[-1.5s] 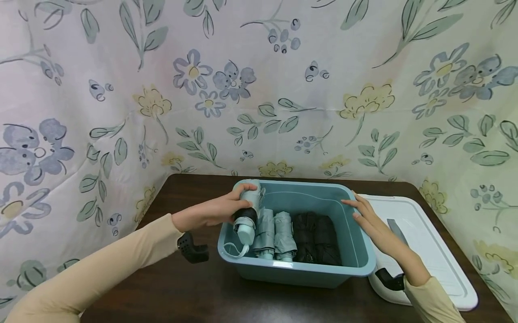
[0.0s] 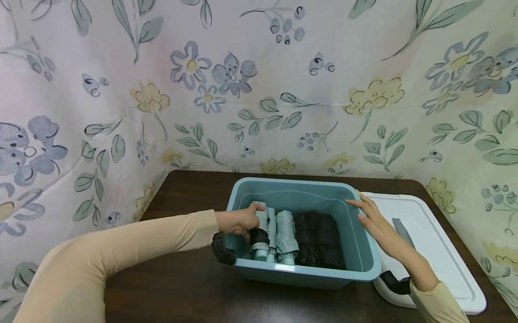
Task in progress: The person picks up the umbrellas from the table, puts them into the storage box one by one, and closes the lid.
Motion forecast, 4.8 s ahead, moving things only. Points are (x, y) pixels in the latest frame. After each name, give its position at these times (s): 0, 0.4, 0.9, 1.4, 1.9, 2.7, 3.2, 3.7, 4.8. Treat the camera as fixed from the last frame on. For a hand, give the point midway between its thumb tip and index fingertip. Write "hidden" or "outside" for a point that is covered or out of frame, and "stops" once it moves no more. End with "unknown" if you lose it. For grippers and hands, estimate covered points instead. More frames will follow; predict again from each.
white box lid with gray handle: (414, 246) (414, 246) (414, 246) (414, 246) (414, 246) (414, 246) (414, 246) (414, 246) (414, 227)
left hand: (261, 221) (262, 220) (263, 214) (267, 201) (267, 199) (244, 200) (237, 204) stops
right hand: (353, 208) (352, 208) (353, 208) (353, 208) (355, 207) (391, 204) (396, 226) (397, 232) (410, 215)

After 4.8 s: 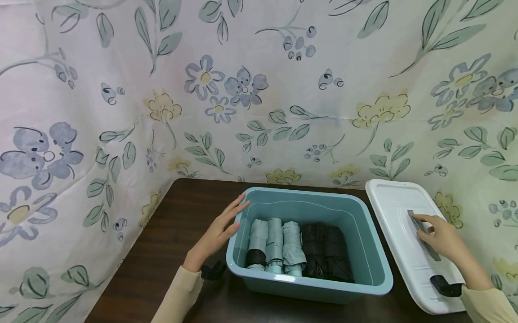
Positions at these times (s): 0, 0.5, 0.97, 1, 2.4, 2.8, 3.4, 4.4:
white box lid with gray handle: (423, 240) (417, 224) (415, 220) (414, 220) (370, 229) (355, 232) (332, 236) (308, 235)
right hand: (418, 227) (414, 210) (410, 206) (410, 206) (358, 216) (338, 222) (316, 228) (294, 227)

